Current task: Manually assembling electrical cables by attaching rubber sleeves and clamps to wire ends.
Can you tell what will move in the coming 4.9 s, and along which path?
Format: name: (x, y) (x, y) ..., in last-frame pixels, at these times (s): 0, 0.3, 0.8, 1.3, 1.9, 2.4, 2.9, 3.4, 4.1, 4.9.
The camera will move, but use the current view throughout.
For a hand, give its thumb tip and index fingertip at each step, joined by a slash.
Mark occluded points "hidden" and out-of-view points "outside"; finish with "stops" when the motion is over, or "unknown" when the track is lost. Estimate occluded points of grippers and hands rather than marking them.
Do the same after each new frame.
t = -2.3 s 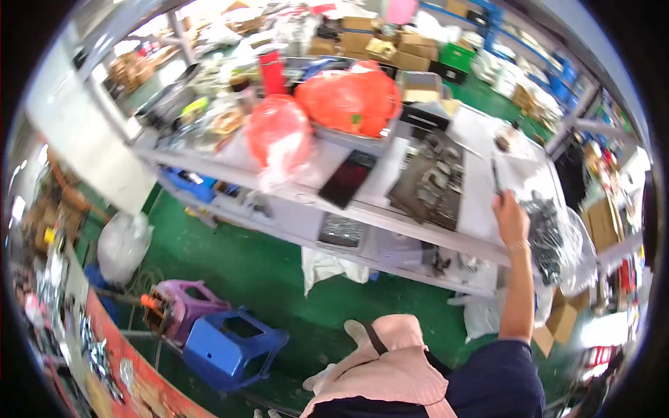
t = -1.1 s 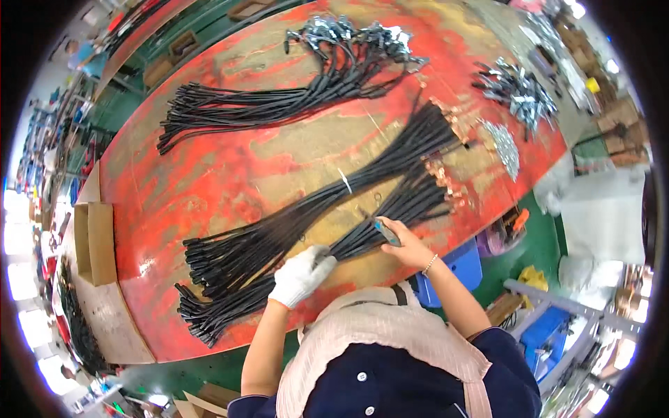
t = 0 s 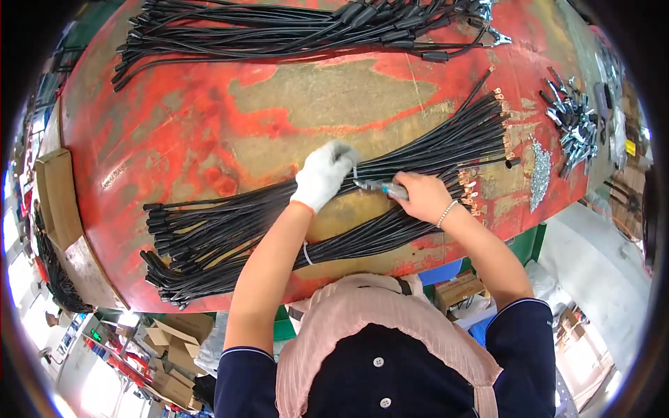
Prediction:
teal-handled cutting pliers: (386, 189) (390, 247) (338, 263) (338, 253) (386, 279) (324, 284) (256, 329) (209, 355) outside hidden
white zip tie: (354, 171) (276, 208) hidden hidden hidden hidden hidden hidden hidden hidden
white zip tie: (306, 254) (306, 254) (306, 254) (306, 254) (296, 238) (221, 349) (219, 401) hidden hidden hidden
bundle of black cables with copper lugs: (322, 251) (322, 251) (290, 255) (293, 254) (337, 228) stops
left hand: (350, 157)/(347, 155) (254, 165)/(255, 163) (294, 254)/(286, 252) (294, 252)/(288, 248) (286, 226)/(289, 221) (222, 351)/(217, 347) (217, 406)/(220, 405) (217, 381)/(213, 379) outside (144, 365)/(136, 367)
right hand: (401, 200)/(398, 184) (398, 258)/(389, 238) (357, 270)/(343, 255) (353, 257)/(347, 245) (384, 287)/(388, 272) (324, 292)/(322, 280) (261, 334)/(254, 325) (224, 364)/(210, 350) (244, 382)/(242, 386) (202, 328)/(192, 319)

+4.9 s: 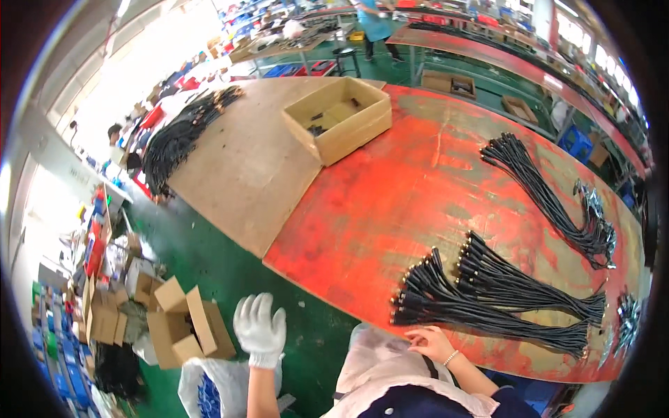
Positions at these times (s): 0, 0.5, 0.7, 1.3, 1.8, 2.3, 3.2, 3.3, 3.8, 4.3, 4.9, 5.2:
bundle of black cables with copper lugs: (528, 293) (528, 293) (528, 293) (528, 293) (528, 293) (528, 293) (528, 293) (528, 293) (528, 293) (528, 293) (549, 311) (552, 312)
bundle of black cables with copper lugs: (491, 322) (491, 322) (491, 322) (491, 322) (491, 322) (491, 322) (491, 322) (491, 322) (491, 322) (497, 348) (493, 364) (493, 364)
open cardboard box of rubber sleeves: (338, 119) (340, 118) (346, 117) (414, 145) (578, 188) (594, 236) (593, 237) (591, 235) (594, 223) (595, 233) stops
black rubber sleeve: (603, 328) (603, 328) (603, 328) (603, 328) (603, 328) (603, 328) (603, 328) (603, 328) (603, 328) (601, 328) (596, 343) (597, 347)
left hand: (278, 312)/(268, 298) (335, 140)/(331, 116) (345, 147)/(335, 142) (452, 185)/(444, 178) (602, 239)/(595, 227) (603, 293)/(601, 273) (583, 291)/(585, 289) (585, 288)/(586, 286) (599, 273)/(601, 266) (569, 331)/(566, 323) (581, 326)/(588, 305) (587, 320)/(593, 292)
right hand: (410, 351)/(408, 336) (465, 339)/(467, 335) (437, 415)/(438, 416) outside outside outside outside outside (594, 335)/(597, 327) (597, 333)/(600, 327) (592, 348)/(594, 341) (592, 351)/(593, 345)

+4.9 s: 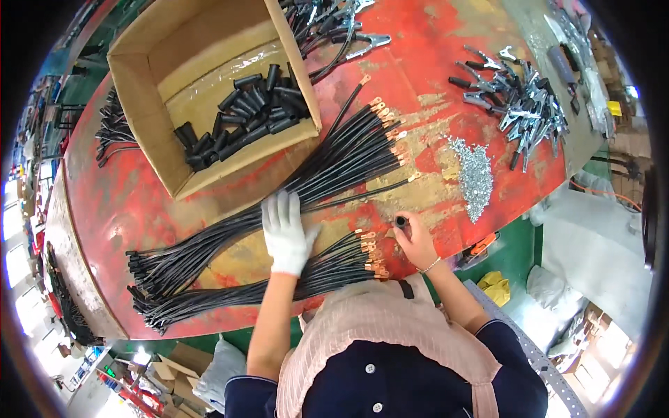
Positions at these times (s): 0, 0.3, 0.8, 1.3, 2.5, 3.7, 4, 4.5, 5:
bundle of black cables with copper lugs: (277, 207) (285, 201) (274, 225) (263, 230) (262, 232) (280, 221) (283, 215) (266, 219) (289, 228)
black rubber sleeve: (401, 222) (412, 224) (399, 191) hidden hidden hidden hidden hidden hidden
handful of black rubber sleeves: hidden hidden hidden hidden (234, 96) (468, 143) (468, 239) (401, 233) (350, 229)
left hand: (320, 224)/(296, 196) (347, 193)/(323, 143) (359, 204)/(344, 169) (367, 202)/(350, 167) (368, 196)/(352, 165) (359, 204)/(345, 167) (345, 206)/(337, 173) (343, 209)/(332, 180) (343, 223)/(330, 193)
right hand: (397, 230)/(398, 216) (408, 231)/(405, 219) (379, 192)/(378, 176) (288, 98)/(294, 97) (234, 108)/(232, 93) (463, 145)/(463, 111) (467, 235)/(469, 218) (396, 239)/(390, 212) (339, 252)/(341, 193)

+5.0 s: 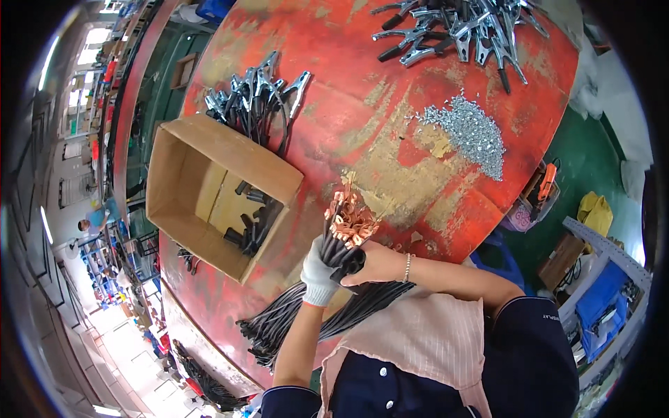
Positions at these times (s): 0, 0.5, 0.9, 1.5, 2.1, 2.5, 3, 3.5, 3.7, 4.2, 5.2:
bundle of black cables with copper lugs: (319, 274) (304, 285) (313, 277) (315, 278) (308, 271) (322, 267) (329, 272) (325, 267) (331, 264) (327, 269) (326, 272)
handful of black rubber sleeves: (351, 261) (398, 208) (382, 188) (365, 220) (387, 190) (437, 170) (447, 188) (440, 191) (439, 186) (412, 183) (407, 208)
left hand: (352, 256)/(334, 236) (326, 270)/(322, 258) (334, 262)/(326, 251) (338, 257)/(327, 241) (330, 253)/(324, 243) (351, 237)/(340, 224) (368, 227)/(354, 215) (367, 228)/(351, 218) (361, 237)/(347, 223) (354, 254)/(341, 240) (352, 254)/(339, 241)
right hand: (343, 285)/(335, 235) (382, 216)/(378, 192) (378, 174)/(376, 164) (343, 237)/(347, 212) (374, 197)/(371, 179) (426, 163)/(432, 148) (438, 181)/(442, 168) (435, 186)/(437, 173) (435, 180)/(437, 166) (408, 178)/(407, 159) (388, 215)/(394, 191)

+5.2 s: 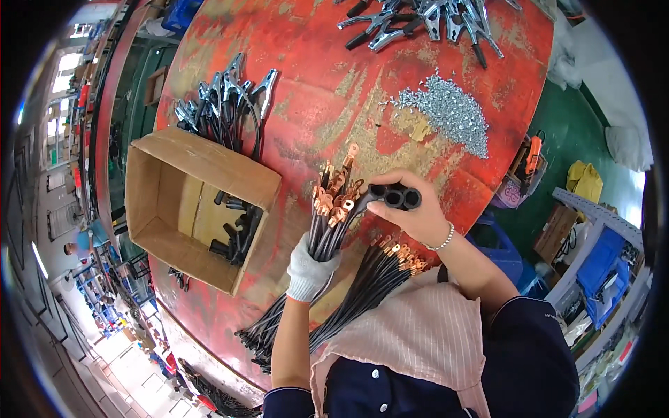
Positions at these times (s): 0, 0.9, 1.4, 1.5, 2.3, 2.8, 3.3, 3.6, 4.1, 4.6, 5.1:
bundle of black cables with copper lugs: (316, 274) (305, 274) (306, 276) (306, 277) (307, 273) (308, 275) (309, 275) (302, 270) (309, 268) stops
handful of black rubber sleeves: (391, 196) (377, 174) (364, 171) (368, 175) (383, 163) (378, 158) (353, 211) (360, 213) (367, 133) (358, 136) (368, 162)
left hand: (340, 251)/(325, 240) (325, 248)/(315, 232) (327, 254)/(313, 231) (326, 254)/(312, 232) (325, 246)/(313, 230) (327, 247)/(315, 233) (326, 247)/(314, 232) (319, 243)/(307, 230) (327, 246)/(313, 228) (329, 249)/(313, 229) (332, 246)/(316, 228)
right hand: (371, 207)/(374, 181) (376, 163)/(366, 146) (359, 167)/(350, 147) (351, 190)/(345, 166) (372, 159)/(365, 140) (358, 168)/(362, 144) (342, 226)/(340, 207) (356, 232)/(361, 213) (375, 124)/(373, 126) (370, 129)/(354, 107) (371, 167)/(370, 141)

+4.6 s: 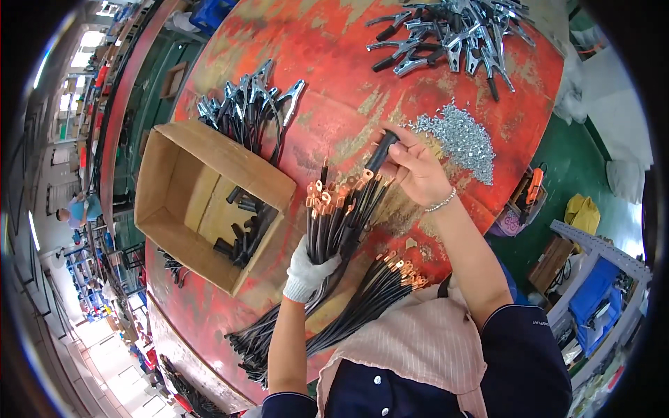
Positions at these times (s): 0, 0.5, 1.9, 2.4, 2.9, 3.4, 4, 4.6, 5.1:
bundle of black cables with copper lugs: (316, 277) (318, 276) (311, 288) (312, 295) (322, 295) (323, 294) (325, 293) (325, 294) (334, 279)
handful of black rubber sleeves: (382, 152) (387, 177) hidden hidden hidden hidden hidden hidden hidden
handful of black rubber sleeves: hidden hidden hidden hidden (258, 235) (244, 240) (230, 232) (220, 226) (225, 240)
left hand: (338, 258)/(324, 237) (341, 255)/(326, 237) (349, 234)/(333, 218) (361, 218)/(354, 212) (353, 214)/(352, 208) (353, 212)/(349, 206) (354, 211)/(351, 206) (358, 211)/(355, 207) (369, 215)/(363, 209)
right hand: (393, 147)/(380, 125) (390, 182)/(390, 158) (374, 236)/(376, 219) (257, 219)/(252, 215) (263, 240)/(255, 232) (249, 247)/(242, 238) (238, 240)/(230, 235) (226, 237)/(222, 229) (230, 248)/(223, 236)

